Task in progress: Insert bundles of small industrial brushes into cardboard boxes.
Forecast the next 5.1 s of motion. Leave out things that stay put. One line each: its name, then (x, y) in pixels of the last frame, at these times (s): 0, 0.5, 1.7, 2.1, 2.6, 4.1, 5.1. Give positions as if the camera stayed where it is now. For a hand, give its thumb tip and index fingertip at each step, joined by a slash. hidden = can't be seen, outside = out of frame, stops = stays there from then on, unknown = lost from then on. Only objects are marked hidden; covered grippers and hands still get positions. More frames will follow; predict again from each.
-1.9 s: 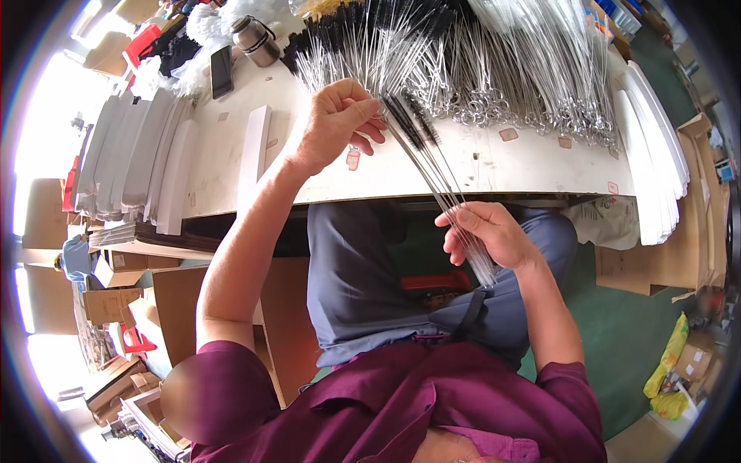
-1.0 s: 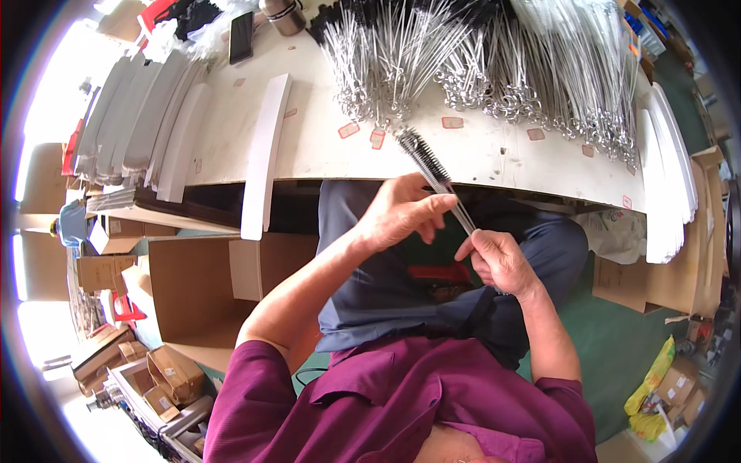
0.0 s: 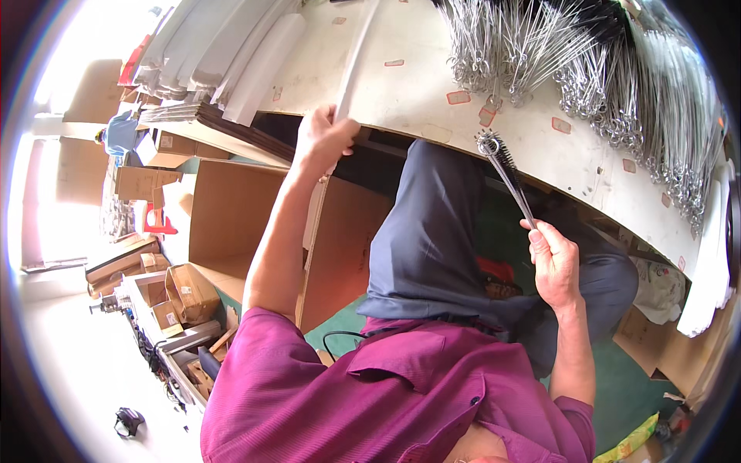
bundle of wire brushes: (522, 205) (471, 221) hidden (576, 257) (531, 247) hidden hidden
long white cardboard box: (344, 102) (367, 94) (433, 160) (412, 225) (444, 238) (503, 239) (497, 246)
left hand: (354, 122)/(349, 124) (396, 100)/(406, 93) (496, 215)/(500, 212) (470, 251)/(485, 216) (483, 253)/(485, 227) (494, 262)/(505, 212) (499, 259)/(501, 217)
right hand: (534, 230)/(525, 222) (500, 257)/(497, 248) (499, 229)/(516, 191) (494, 257)/(506, 220) (548, 223)/(553, 229) (532, 251)/(520, 233) (506, 238)/(508, 227)

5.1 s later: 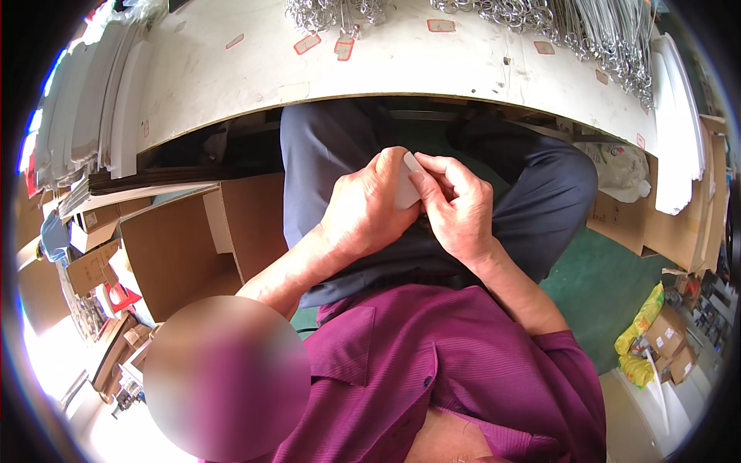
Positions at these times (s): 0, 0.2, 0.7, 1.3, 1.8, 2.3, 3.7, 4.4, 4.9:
long white cardboard box: (405, 188) (410, 186) (410, 188) (407, 179) (408, 176) (209, 129) hidden hidden hidden
left hand: (420, 197)/(404, 151) (421, 198)/(405, 155) (418, 203)/(404, 158) (413, 201)/(400, 152) (419, 196)/(403, 150) (212, 138)/(204, 134) (240, 69)/(235, 60) (293, 57)/(284, 50) (414, 153)/(423, 126)
right hand: (416, 172)/(415, 159) (422, 165)/(423, 160) (427, 164)/(429, 174) (407, 188)/(413, 150) (416, 177)/(414, 147) (466, 79)/(464, 70) (652, 166)/(670, 162) unknown

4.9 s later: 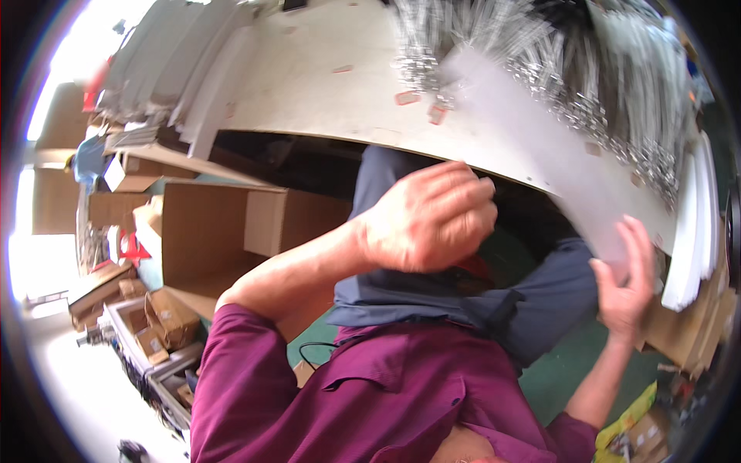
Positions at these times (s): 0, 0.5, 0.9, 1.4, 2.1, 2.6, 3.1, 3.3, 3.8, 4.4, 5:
long white cardboard box: (550, 156) (445, 173) (437, 160) (428, 161) (435, 183) (476, 179) (490, 158) (501, 145) (494, 159) (474, 155) (488, 201)
left hand: (482, 219)/(497, 200) (500, 216)/(531, 177) (504, 193)/(517, 167) (498, 194)/(508, 169) (484, 208)/(502, 176) (464, 194)/(481, 151) (466, 169)/(481, 127) (482, 160)/(490, 119) (485, 182)/(490, 137) (418, 162)/(421, 121) (483, 228)/(478, 193)
right hand: (609, 264)/(629, 228) (534, 234)/(544, 196) (538, 215)/(562, 189) (545, 202)/(541, 192) (517, 222)/(535, 180) (529, 219)/(544, 173) (533, 194)/(541, 148) (545, 176)/(550, 139) (536, 193)/(547, 152) (565, 195)/(584, 159) (529, 207)/(530, 179)

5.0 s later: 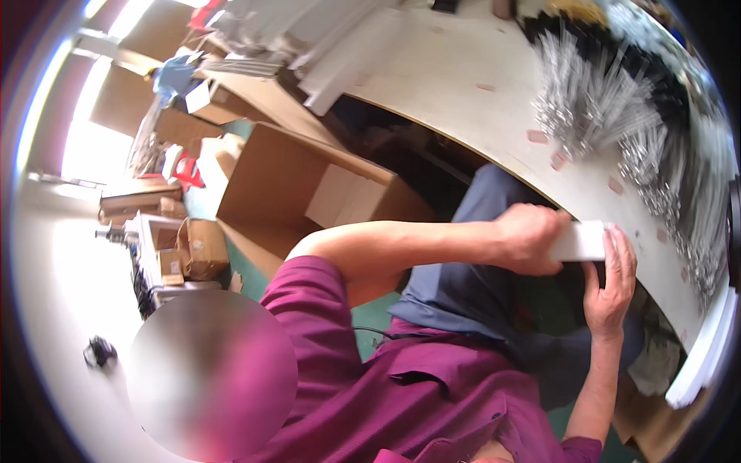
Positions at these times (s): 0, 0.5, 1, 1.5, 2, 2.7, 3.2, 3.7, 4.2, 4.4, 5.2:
long white cardboard box: (562, 242) (550, 246) (545, 258) (545, 264) (545, 269) (536, 264) (545, 262) (543, 260) (509, 213) (438, 158) (459, 110)
left hand: (551, 265)/(553, 233) (529, 264)/(549, 223) (537, 275)/(559, 236) (543, 283)/(557, 238) (542, 286)/(550, 240) (529, 277)/(543, 245) (537, 276)/(549, 238) (536, 275)/(548, 239) (505, 229)/(505, 196) (472, 137)/(445, 122) (560, 141)/(555, 130)
right hand: (593, 257)/(602, 233) (571, 260)/(576, 250) (557, 265)/(552, 266) (556, 268)/(564, 252) (554, 258)/(553, 256) (566, 258)/(561, 266) (546, 265)/(566, 243) (537, 264)/(556, 243) (590, 242)/(596, 228) (618, 230)/(624, 223) (615, 220)/(617, 219)

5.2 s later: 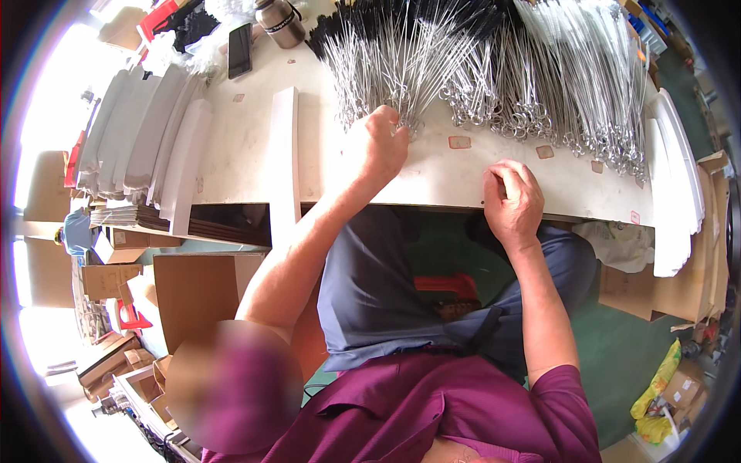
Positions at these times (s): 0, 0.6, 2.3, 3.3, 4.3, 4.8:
bundle of wire brushes: hidden hidden (493, 149) (610, 177) (606, 168) (591, 120)
left hand: (402, 132)/(393, 125) (408, 95)/(395, 98) (445, 231)/(456, 201) (516, 225)/(515, 230) (578, 131)/(569, 130) outside/(588, 6)
right hand: (493, 174)/(495, 172) (485, 172)/(487, 169) (508, 124)/(486, 127) (614, 165)/(600, 158) (605, 171)/(590, 168) (596, 103)/(584, 104)

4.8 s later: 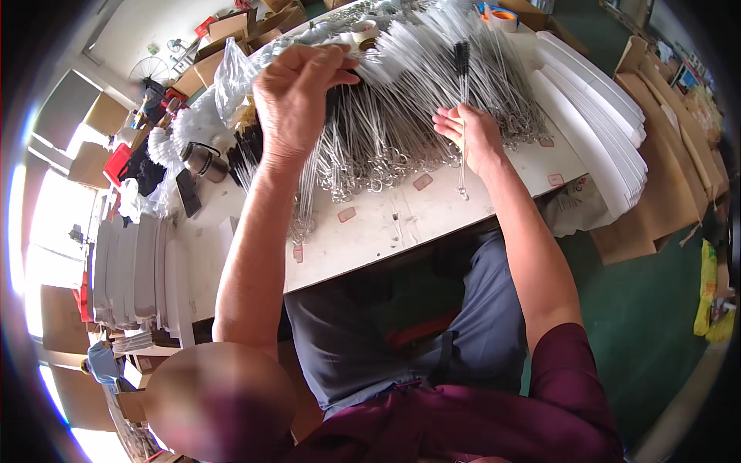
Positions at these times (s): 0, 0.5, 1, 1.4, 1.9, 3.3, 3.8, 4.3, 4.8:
long white cardboard box: (227, 237) (227, 237) (227, 237) (227, 237) (227, 237) (221, 300) (225, 307) (255, 308) (276, 340)
bundle of wire brushes: (463, 122) (445, 133) (380, 252) (386, 259) (390, 270) (364, 334) (370, 326) (416, 335) (383, 310)
left hand: (331, 47)/(343, 52) (185, 86)/(226, 87) (290, 187)/(300, 191) (306, 215)/(307, 214) (276, 259)/(262, 251) (253, 268)/(263, 249) (266, 273)/(283, 264) (298, 291)/(320, 285) (355, 334)/(352, 308)
right hand: (459, 102)/(449, 112) (432, 105)/(418, 128) (399, 251)/(386, 268) (398, 270)/(389, 282) (399, 279)/(398, 296) (385, 343)/(391, 362) (384, 331)/(386, 352) (349, 314)/(358, 311) (361, 329)/(371, 308)

